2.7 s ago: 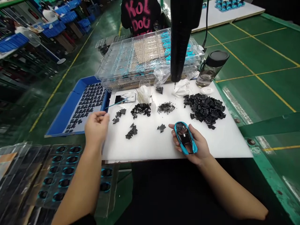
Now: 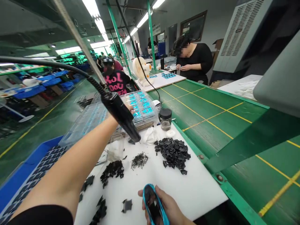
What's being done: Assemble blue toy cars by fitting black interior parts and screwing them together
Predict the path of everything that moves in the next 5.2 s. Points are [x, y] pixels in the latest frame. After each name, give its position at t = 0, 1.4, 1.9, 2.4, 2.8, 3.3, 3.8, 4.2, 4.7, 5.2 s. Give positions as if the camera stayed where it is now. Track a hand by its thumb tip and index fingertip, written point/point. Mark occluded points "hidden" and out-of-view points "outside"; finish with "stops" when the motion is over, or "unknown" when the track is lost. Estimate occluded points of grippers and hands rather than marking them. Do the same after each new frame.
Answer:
blue toy car body: [154, 206] [154, 202] [154, 201] [164, 199] [187, 197] [184, 195] [181, 196] [171, 196] [177, 200] [178, 202]
small blue car hood: hidden hidden hidden [99, 151] [153, 186] [150, 190] [148, 213] [149, 210] stops
small blue car hood: hidden hidden hidden [98, 150] [153, 184] [145, 186] [145, 186] [143, 187] hidden hidden
small blue car hood: hidden hidden hidden [97, 149] [154, 182] [153, 183] [153, 183] [153, 183] [153, 184] [152, 180]
small blue car hood: hidden hidden hidden [98, 150] [154, 183] [155, 185] [155, 185] [155, 185] [154, 188] [156, 188]
right hand: [155, 183]/[139, 194] [158, 184]/[139, 196] [156, 183]/[139, 195] [164, 177]/[149, 182] [187, 177]/[171, 177] [185, 176]/[171, 176] [181, 176]/[167, 178] [169, 176]/[158, 181] [175, 179]/[163, 184] [175, 180]/[164, 184]

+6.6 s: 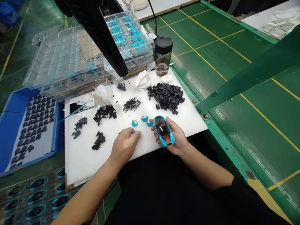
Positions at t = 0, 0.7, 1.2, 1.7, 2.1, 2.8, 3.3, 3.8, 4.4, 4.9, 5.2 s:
blue toy car body: [164, 131] [154, 137] [146, 144] [145, 146] [144, 147] [141, 147] [136, 146] [138, 146] [139, 138] stops
small blue car hood: [140, 136] [131, 136] [135, 133] [134, 135] [134, 136] [131, 135] [126, 136] [130, 134] [131, 127] [133, 126] [133, 126]
left hand: [138, 135]/[140, 132] [128, 134]/[130, 132] [135, 133]/[139, 131] [133, 133]/[139, 133] [133, 135]/[139, 133] [132, 132]/[134, 139] [122, 125]/[131, 135] [132, 131]/[131, 136] [89, 146]/[91, 146] [104, 139]/[105, 133] [99, 142]/[99, 135]
right hand: [166, 116]/[152, 120] [154, 121]/[142, 127] [142, 127]/[134, 137] [140, 128]/[133, 140] [140, 130]/[132, 141] [138, 130]/[129, 144] [136, 131]/[126, 143] [136, 129]/[128, 142] [139, 124]/[127, 130] [142, 122]/[129, 129] [141, 122]/[129, 129]

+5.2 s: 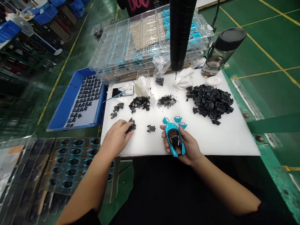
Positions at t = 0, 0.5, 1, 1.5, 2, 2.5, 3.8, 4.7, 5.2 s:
blue toy car body: [174, 139] [175, 140] [175, 140] [176, 140] [175, 140] [175, 140] [168, 146] [169, 152] [165, 147]
small blue car hood: [171, 126] [172, 127] [171, 126] [172, 126] [171, 126] [171, 126] [164, 132] [161, 140] [157, 138]
tiny black plastic piece: hidden hidden hidden [148, 106] [144, 113] [144, 115] hidden hidden hidden
left hand: [131, 130]/[132, 123] [138, 132]/[138, 130] [134, 125]/[133, 119] [148, 110]/[148, 102] [143, 112]/[144, 112] [143, 115]/[142, 112] [156, 142]/[165, 139] [158, 154]/[166, 127] [158, 150]/[159, 122]
right hand: [178, 124]/[163, 127] [179, 125]/[164, 128] [179, 125]/[164, 127] [180, 124]/[164, 127] [178, 124]/[163, 127] [178, 125]/[163, 127] [169, 129]/[162, 141] [167, 133]/[157, 144] [162, 160]/[161, 142]

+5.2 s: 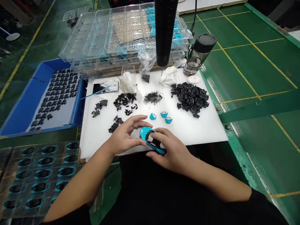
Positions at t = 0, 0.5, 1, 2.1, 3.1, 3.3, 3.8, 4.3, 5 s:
blue toy car body: [152, 141] [156, 138] [163, 133] [161, 133] [161, 135] [161, 135] [162, 135] [160, 135] [151, 131]
black electric screwdriver: [165, 30] [165, 30] outside [124, 64] [135, 69] [136, 69] [138, 70] [106, 64] [124, 78]
left hand: [145, 145]/[146, 117] [150, 145]/[150, 117] outside unknown
right hand: [149, 153]/[149, 136] [152, 147]/[149, 134] [166, 125]/[160, 127] [163, 125]/[158, 126] [164, 126]/[158, 126] [164, 125]/[159, 126] [164, 125]/[160, 127] [163, 126]/[157, 127] [149, 139]/[148, 128]

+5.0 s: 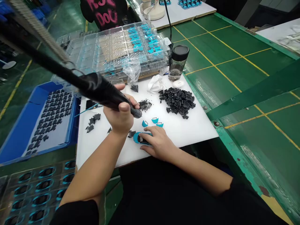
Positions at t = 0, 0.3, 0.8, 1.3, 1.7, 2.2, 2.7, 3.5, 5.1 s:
blue toy car body: [143, 138] [145, 138] [145, 138] [144, 139] [144, 141] [144, 145] [142, 145] [141, 147] [87, 217]
black electric screwdriver: [107, 94] [83, 96] [67, 89] [112, 46] [127, 43] [127, 43] [127, 43] [127, 43] hidden
small blue car hood: [136, 137] [135, 138] [135, 138] [134, 138] [132, 140] [131, 142] [128, 144] [126, 145] hidden
left hand: [123, 101]/[125, 87] [100, 117]/[125, 95] [61, 126]/[123, 90] [42, 36]/[117, 39] [127, 137]/[129, 120] [134, 137]/[142, 137] [125, 135]/[139, 137] [131, 141]/[136, 140] [81, 213]/[79, 214]
right hand: [142, 146]/[140, 135] [148, 126]/[148, 122] [145, 131]/[149, 130] [143, 146]/[145, 132] [142, 148]/[144, 133] [141, 151]/[144, 137] [140, 151]/[143, 137] [142, 149]/[141, 138] [139, 143]/[136, 132]

